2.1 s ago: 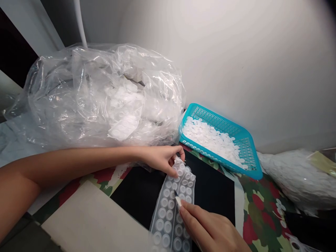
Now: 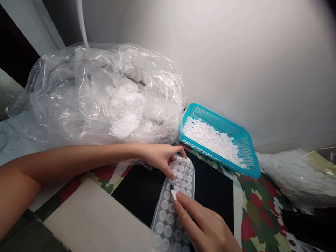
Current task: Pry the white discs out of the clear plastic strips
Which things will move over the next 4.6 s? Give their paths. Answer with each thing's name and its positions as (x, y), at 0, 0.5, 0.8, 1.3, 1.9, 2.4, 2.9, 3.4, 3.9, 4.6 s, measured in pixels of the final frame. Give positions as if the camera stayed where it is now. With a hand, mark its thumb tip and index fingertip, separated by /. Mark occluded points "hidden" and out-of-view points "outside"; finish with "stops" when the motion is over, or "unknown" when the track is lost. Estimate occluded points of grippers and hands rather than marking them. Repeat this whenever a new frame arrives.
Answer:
white-handled craft knife: (187, 220) (186, 220) (189, 223) (191, 224) (189, 225) (184, 226) (184, 227) (184, 226) (198, 244) (226, 227)
left hand: (174, 181)/(186, 161) (177, 187)/(189, 169) (177, 181)/(188, 163) (178, 178)/(187, 160) (177, 175)/(186, 159) (176, 185)/(191, 159) (173, 184)/(191, 160) (172, 182)/(191, 160) (181, 183)/(184, 179) (180, 188)/(184, 175)
right hand: (191, 216)/(176, 205) (187, 208)/(176, 199) (186, 206)/(175, 195) (184, 203)/(177, 193) (188, 214)/(177, 199) (188, 221)/(174, 208) (190, 221)/(173, 210) (183, 224)/(170, 208) (198, 238)/(186, 224) (202, 202)/(200, 197)

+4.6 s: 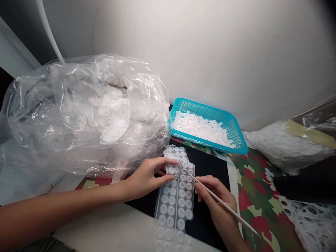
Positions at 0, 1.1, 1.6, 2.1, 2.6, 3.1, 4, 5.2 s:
white-handled craft knife: (220, 202) (210, 219) (210, 220) (211, 219) (214, 217) (208, 225) (203, 225) (204, 225)
left hand: (176, 177)/(179, 166) (170, 182)/(183, 161) (173, 187)/(186, 165) (172, 185)/(184, 162) (174, 189)/(185, 160) (171, 187)/(180, 154) (173, 188)/(181, 154) (173, 191)/(182, 155)
right hand: (197, 185)/(195, 181) (188, 201)/(181, 192) (186, 198)/(180, 189) (192, 200)/(186, 193) (197, 197)/(188, 187) (188, 206)/(181, 198) (186, 204)/(179, 195) (188, 206)/(182, 195)

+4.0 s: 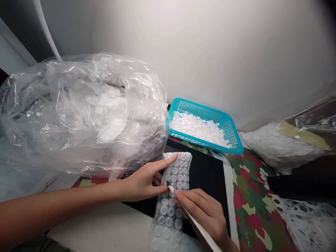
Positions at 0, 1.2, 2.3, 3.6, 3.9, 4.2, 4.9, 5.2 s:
white-handled craft knife: (197, 223) (199, 223) (204, 223) (203, 224) (203, 224) (199, 225) (207, 218) (206, 217)
left hand: (169, 188)/(178, 154) (169, 190)/(179, 154) (169, 188)/(181, 168) (169, 192)/(181, 166) (169, 193)/(182, 166) (168, 195)/(184, 167) (173, 191)/(182, 179) (173, 193)/(182, 179)
right hand: (182, 203)/(175, 193) (184, 205)/(178, 194) (188, 205)/(184, 198) (190, 207)/(183, 199) (189, 205)/(182, 198) (185, 204)/(178, 193) (191, 198)/(186, 189) (190, 198)/(184, 188)

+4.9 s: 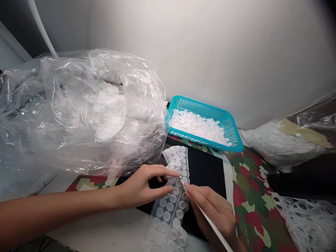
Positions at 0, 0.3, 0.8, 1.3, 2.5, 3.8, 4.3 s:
white-handled craft knife: (206, 217) (205, 216) (210, 222) (198, 225) (198, 222) (199, 235) (197, 232)
left hand: (172, 190)/(181, 178) (172, 192)/(181, 177) (173, 192)/(179, 176) (171, 196)/(179, 174) (171, 199)/(181, 174) (168, 201)/(181, 167) (168, 204)/(182, 168)
right hand: (190, 196)/(185, 188) (189, 197)/(183, 187) (195, 204)/(187, 196) (185, 210)/(178, 201) (183, 201)/(176, 193) (187, 218)/(177, 207) (184, 213)/(175, 201)

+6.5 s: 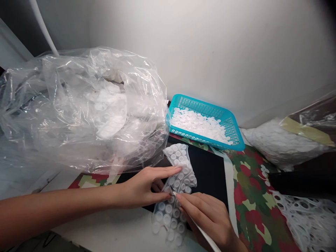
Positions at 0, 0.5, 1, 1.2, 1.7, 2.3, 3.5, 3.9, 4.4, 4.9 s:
translucent strip of white discs: (176, 189) (177, 190) (176, 188) (177, 187) (177, 185) (177, 183) (177, 181) (180, 178) stops
white-handled craft knife: (198, 228) (207, 227) (199, 225) (202, 221) (202, 230) (193, 229) (200, 225) (211, 219) (216, 218) (225, 220)
left hand: (168, 197)/(183, 168) (170, 199)/(185, 167) (170, 206)/(185, 172) (170, 201)/(184, 166) (168, 196)/(181, 160) (171, 197)/(183, 163) (171, 196)/(180, 159) (172, 185)/(181, 166) (168, 195)/(187, 195) (170, 181)/(182, 178)
right hand: (184, 209)/(176, 197) (193, 210)/(184, 201) (184, 203)/(177, 193) (187, 202)/(180, 191) (186, 212)/(178, 202) (179, 208)/(171, 195) (186, 203)/(177, 190) (191, 194)/(184, 183) (193, 196)/(186, 186) (201, 200)/(193, 192)

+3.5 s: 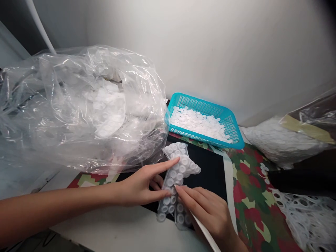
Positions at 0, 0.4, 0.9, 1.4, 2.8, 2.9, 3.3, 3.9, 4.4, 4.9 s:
white-handled craft knife: (199, 223) (210, 217) (215, 216) (224, 218) (204, 225) (207, 228) (209, 223) (211, 222) (202, 228) (197, 229)
left hand: (170, 195)/(179, 158) (171, 184)/(180, 165) (166, 193)/(185, 194) (169, 180)/(181, 177) (169, 192)/(183, 174) (169, 191)/(182, 173) (169, 190)/(182, 172) (169, 195)/(185, 172) (168, 196)/(182, 167) (169, 198)/(184, 168)
right hand: (185, 201)/(176, 189) (190, 193)/(183, 182) (192, 194)/(185, 184) (200, 198)/(191, 190) (186, 203)/(179, 193) (190, 205)/(182, 197) (190, 202)/(183, 193) (192, 202)/(185, 193) (186, 208)/(177, 199) (182, 207)/(175, 197)

